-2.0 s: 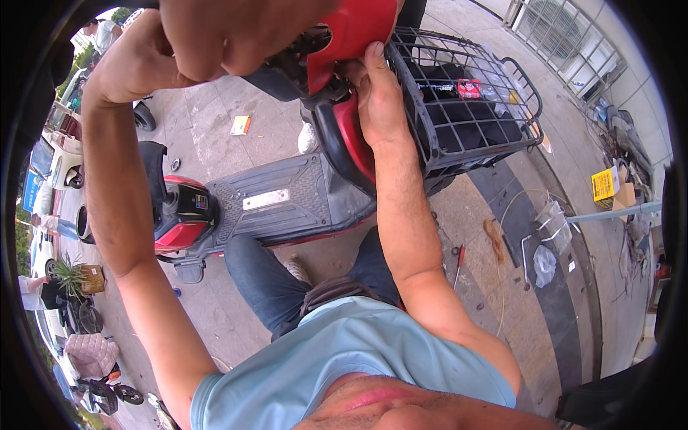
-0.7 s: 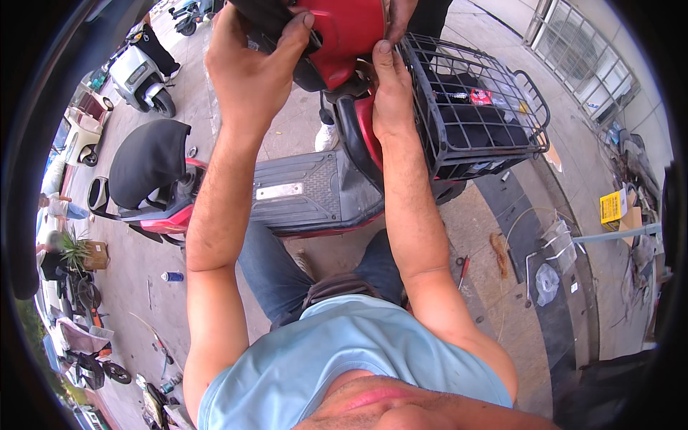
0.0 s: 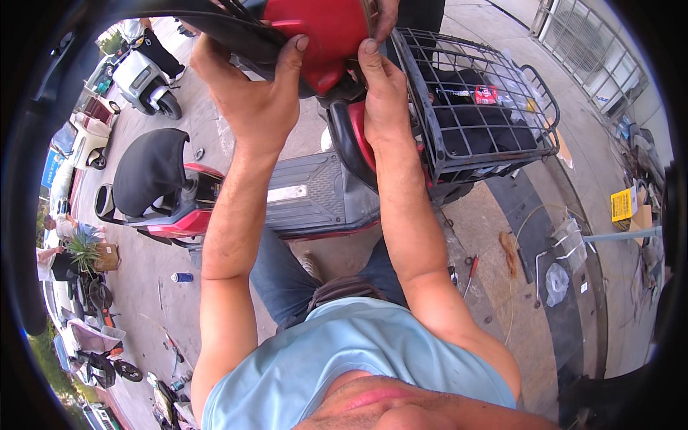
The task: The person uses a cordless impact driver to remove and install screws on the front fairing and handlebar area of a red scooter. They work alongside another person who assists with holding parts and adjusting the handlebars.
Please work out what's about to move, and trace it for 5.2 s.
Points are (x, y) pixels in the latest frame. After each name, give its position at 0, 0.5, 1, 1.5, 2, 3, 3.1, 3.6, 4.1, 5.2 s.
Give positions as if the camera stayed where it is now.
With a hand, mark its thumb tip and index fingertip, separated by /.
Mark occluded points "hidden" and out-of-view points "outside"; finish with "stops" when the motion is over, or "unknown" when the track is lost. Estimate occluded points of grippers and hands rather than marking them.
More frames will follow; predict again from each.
red scooter headlight housing: (320, 38) (320, 35) (335, 16) (360, 1) (372, 56) (295, 78) (284, 80) (276, 73) (275, 77) (325, 96)
left hand: (285, 25)/(225, 22) (303, 40)/(244, 34) (308, 50)/(259, 28) (300, 56)/(228, 26) (290, 35)/outside (248, 55)/(237, 14) (236, 55)/(212, 47) (285, 26)/(224, 67) (295, 34)/(210, 83) (315, 38)/(233, 33)
right hand: (366, 44)/(340, 52) (341, 51)/(379, 33) (330, 54)/(385, 20) (373, 44)/(405, 17) (394, 94)/(413, 74) (349, 23)/outside (351, 35)/outside (351, 11)/outside (357, 17)/outside (340, 35)/(342, 1)

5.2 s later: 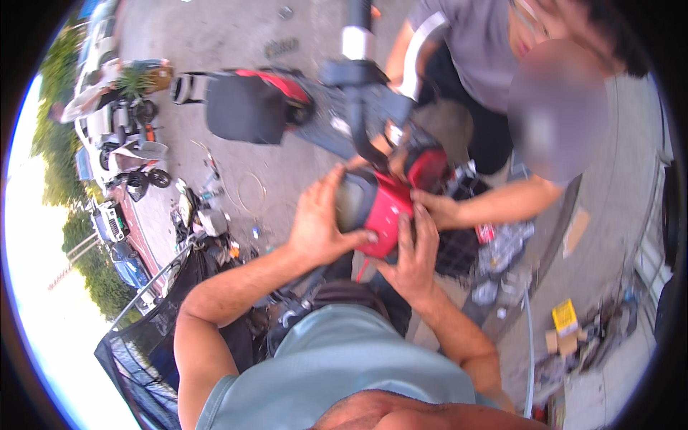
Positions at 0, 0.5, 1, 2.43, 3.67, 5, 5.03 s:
red cordless impact driver: (404, 248) (404, 248) (404, 248) hidden (407, 243) (361, 303) (362, 303)
red scooter headlight housing: (374, 213) (406, 181) (402, 167) (402, 167) hidden hidden hidden
left hand: (368, 238)/(336, 165) (357, 212)/(323, 146) (296, 172)/(294, 164) (334, 84)/(334, 83) (317, 98)/(315, 96) (320, 110)/(316, 102) (321, 108)/(317, 100)
right hand: (371, 254)/(403, 215) (406, 273)/(449, 270) (383, 294)/(405, 292) (412, 238)/(420, 240) (404, 241)/(414, 232) (358, 300)/(382, 306) (359, 298)/(383, 304)

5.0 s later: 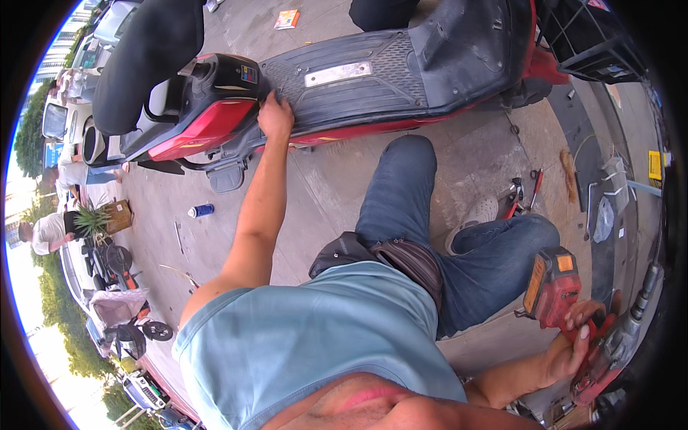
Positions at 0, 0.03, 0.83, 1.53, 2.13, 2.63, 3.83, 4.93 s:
red cordless impact driver: (589, 328) (591, 324) (589, 255) (567, 243) (538, 239) (537, 240) (559, 222) (584, 249)
small metal screw: hidden hidden hidden (286, 96) hidden hidden (425, 54) hidden
left hand: (284, 99)/(273, 94) (284, 96)/(273, 92) (308, 78)/(305, 71) (279, 93)/(288, 91) (284, 99)/(278, 95) (292, 92)/(285, 91) (424, 49)/(442, 47) (428, 224)/(425, 218)
right hand: (585, 326)/(618, 290) (587, 320)/(619, 283) (579, 260)/(601, 216) (563, 254)/(584, 208) (530, 249)/(548, 212) (525, 246)/(543, 211) (537, 236)/(558, 200) (604, 271)/(614, 246)

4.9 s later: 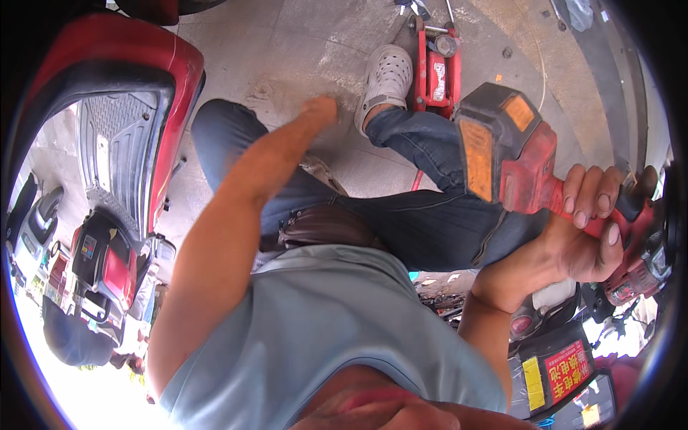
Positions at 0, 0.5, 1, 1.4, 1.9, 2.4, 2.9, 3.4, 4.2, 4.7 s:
red cordless impact driver: (564, 199) (543, 219) (560, 236) hidden hidden hidden hidden hidden hidden hidden
small metal screw: hidden (308, 123) (71, 222) hidden hidden hidden hidden hidden hidden hidden
left hand: (334, 118)/(328, 111) (341, 123)/(336, 122) (50, 331)/(46, 300) unknown
right hand: (616, 241)/(646, 156) (592, 264)/(637, 178) (532, 286)/(549, 71) unknown

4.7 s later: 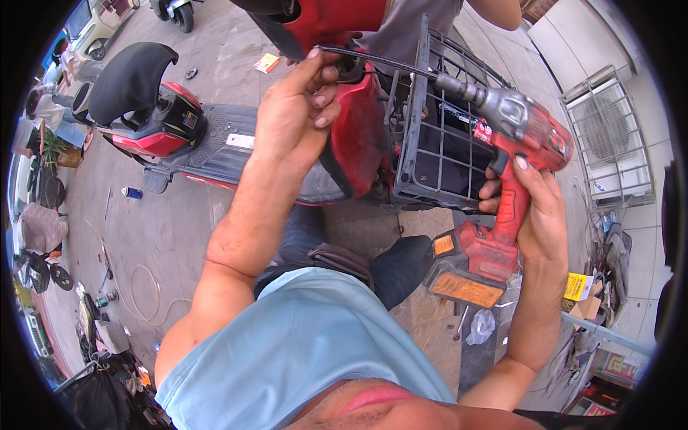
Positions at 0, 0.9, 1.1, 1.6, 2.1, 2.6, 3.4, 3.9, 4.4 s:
red cordless impact driver: (512, 185) (511, 178) (510, 179) (507, 172) (518, 185) (549, 323) hidden (632, 363) (630, 243)
left hand: (313, 56)/(329, 58) (336, 54)/(297, 47) (336, 54)/(297, 47) (337, 60)/(292, 45) (305, 57)/(278, 49) (278, 268)/(288, 262) unknown
right hand: (522, 157)/(501, 155) (491, 141)/(503, 167) (491, 139)/(502, 166) (488, 134)/(495, 157) (522, 148)/(517, 158) (547, 329)/(545, 293) unknown

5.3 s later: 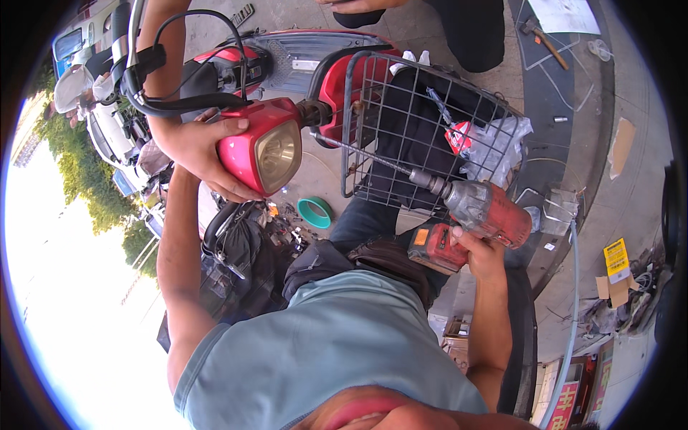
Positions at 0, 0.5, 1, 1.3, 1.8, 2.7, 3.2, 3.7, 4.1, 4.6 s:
red cordless impact driver: (471, 221) (424, 197) (413, 195) (412, 196) (411, 196) (405, 192) (400, 191) (416, 170) (417, 173) (428, 181)
small metal screw: (313, 133) (285, 101) (285, 102) (282, 102) (283, 104) (283, 104) (282, 103) (283, 98) (283, 102) hidden
left hand: (210, 119)/(223, 106) (248, 137)/(275, 88) (254, 153)/(288, 82) (252, 151)/(286, 76) unknown
right hand: (456, 230)/(460, 216) (402, 211)/(406, 197) (389, 207)/(394, 194) (388, 208)/(394, 194) (388, 207)/(393, 194) (386, 199)/(383, 188) (382, 198)/(380, 189) (398, 174)/(397, 173) (399, 179)/(393, 171) (409, 183)/(410, 181)

